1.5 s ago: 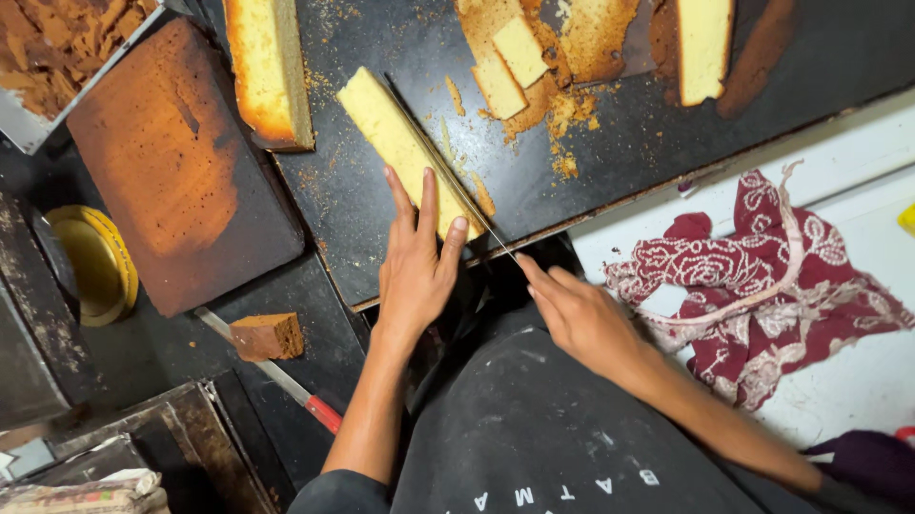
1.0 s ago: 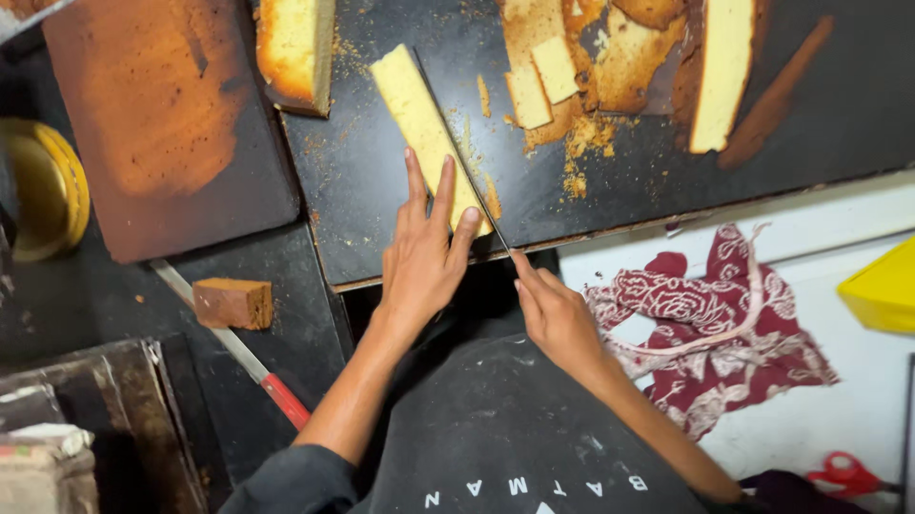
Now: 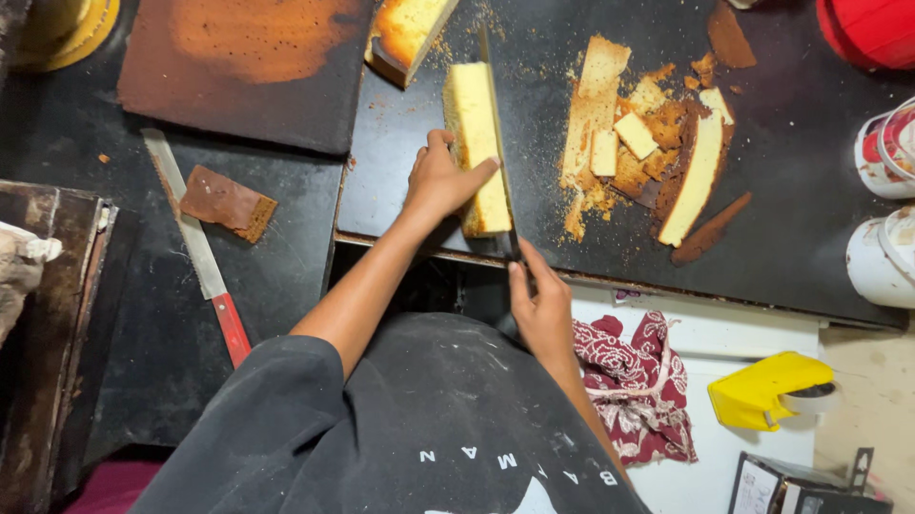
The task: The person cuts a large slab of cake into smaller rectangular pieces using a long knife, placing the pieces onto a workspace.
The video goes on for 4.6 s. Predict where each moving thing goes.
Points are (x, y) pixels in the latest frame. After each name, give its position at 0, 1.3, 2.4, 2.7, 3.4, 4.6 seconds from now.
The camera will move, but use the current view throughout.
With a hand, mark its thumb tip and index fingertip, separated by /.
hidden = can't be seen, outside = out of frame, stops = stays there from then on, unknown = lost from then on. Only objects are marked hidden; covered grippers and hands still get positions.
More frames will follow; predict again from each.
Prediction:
long steel knife with black handle: (502, 164) (504, 157) (506, 157) (521, 147) (639, 106) (543, 173)
long block of yellow sponge cake: (478, 148) (493, 137) (494, 137) (496, 138) (515, 141) (466, 174)
left hand: (495, 163)/(446, 133) (492, 148)/(483, 86) (490, 146)/(482, 85) (491, 146)/(480, 87) (534, 168)/(524, 67) (504, 202)/(506, 140)
right hand: (517, 268)/(523, 239) (525, 269)/(531, 235) (523, 269)/(530, 236) (533, 270)/(542, 237) (586, 255)/(605, 228) (551, 255)/(558, 230)

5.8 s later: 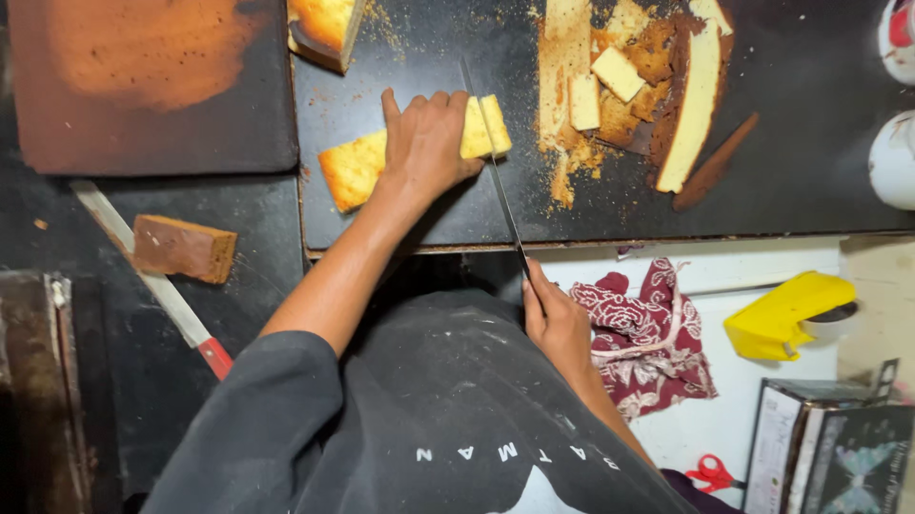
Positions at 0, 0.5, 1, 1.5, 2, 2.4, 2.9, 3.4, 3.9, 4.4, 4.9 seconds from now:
long steel knife with black handle: (502, 193) (491, 152) (493, 182) (486, 146) (489, 166) (496, 146) (480, 160) (474, 172) (471, 154) (460, 148) (460, 177)
long block of yellow sponge cake: (415, 151) (423, 143) (418, 146) (432, 142) (432, 137) (444, 136) (437, 138) (431, 134) (438, 130) (437, 130) (425, 129)
left hand: (475, 166)/(458, 106) (472, 167)/(452, 111) (468, 166)/(450, 110) (466, 171)/(448, 119) (463, 169)/(446, 118) (463, 176)/(442, 106) (457, 171)/(436, 118) (452, 172)/(434, 116) (440, 173)/(419, 118) (440, 171)/(414, 126) (430, 168)/(405, 107)
right hand: (524, 277)/(526, 247) (517, 254)/(521, 223) (521, 280)/(522, 249) (515, 249)/(516, 219) (523, 264)/(525, 232) (527, 242)/(531, 209) (511, 264)/(512, 233) (508, 271)/(509, 243) (503, 248)/(504, 217) (490, 229)/(490, 200) (496, 262)/(496, 232)

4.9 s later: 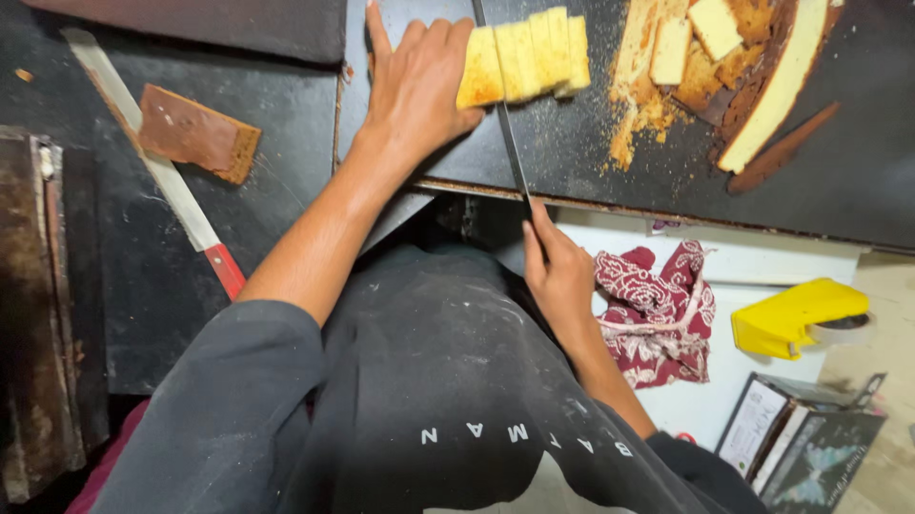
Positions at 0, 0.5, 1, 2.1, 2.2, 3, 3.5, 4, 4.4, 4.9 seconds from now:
long steel knife with black handle: (506, 126) (581, 106) (575, 119) (571, 93) (570, 91) (562, 74) (579, 89) (559, 84) (550, 53) (557, 85)
long block of yellow sponge cake: (479, 66) (511, 119) (522, 102) (516, 51) (517, 49) (523, 53) (529, 52) (513, 57) stops
row of small yellow cake slices: (545, 54) (545, 54) (545, 54) (545, 54) (545, 54) (545, 54) (628, 35) (649, 20) stops
left hand: (474, 111)/(463, 35) (490, 109)/(504, 90) (509, 73)/(516, 68) (525, 99)/(526, 16) (525, 98)/(526, 16) (525, 97)/(530, 22) (532, 104)/(538, 10) (521, 101)/(523, 26) (516, 101)/(520, 23) (518, 104)/(519, 18)
right hand: (527, 224)/(533, 193) (588, 226)/(600, 195) (582, 231)/(595, 198) (572, 199)/(585, 167) (571, 200)/(582, 169) (563, 169)/(570, 143) (574, 190)/(585, 160) (559, 191)/(572, 160) (550, 162)/(562, 136) (557, 190)/(567, 163)

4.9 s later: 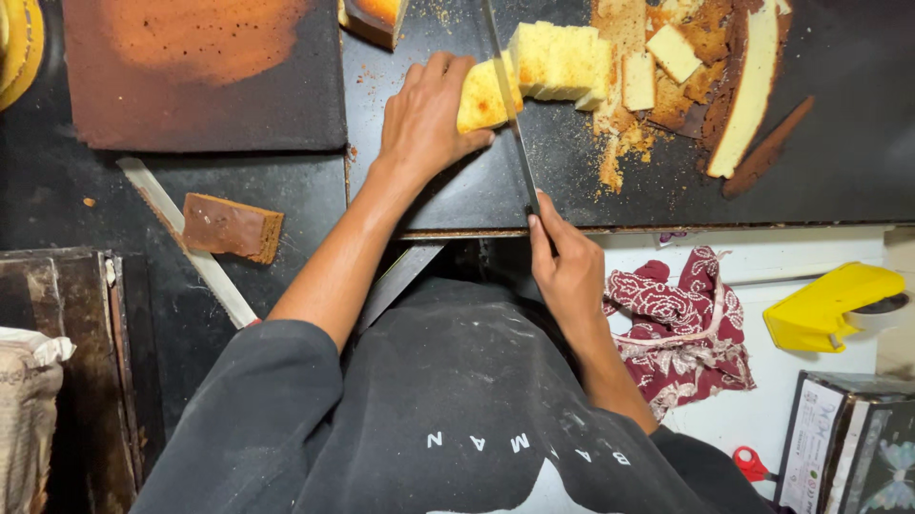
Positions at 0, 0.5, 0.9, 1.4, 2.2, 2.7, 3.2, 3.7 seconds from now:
long steel knife with black handle: (513, 121) (509, 141) (507, 132) (495, 113) (494, 132) (512, 93) (710, 30) (676, 126)
long block of yellow sponge cake: (466, 97) (470, 106) (470, 100) (471, 97) (480, 92) (478, 68) (491, 75) (491, 75)
left hand: (483, 142)/(468, 66) (475, 145)/(460, 72) (476, 141)/(462, 72) (475, 141)/(463, 74) (468, 142)/(445, 64) (459, 124)/(437, 45) (453, 67)/outside unknown
right hand: (533, 220)/(538, 192) (534, 255)/(538, 224) (531, 232)/(536, 201) (516, 213)/(520, 184) (520, 238)/(524, 206) (536, 224)/(542, 190) (642, 121)/(690, 75) outside

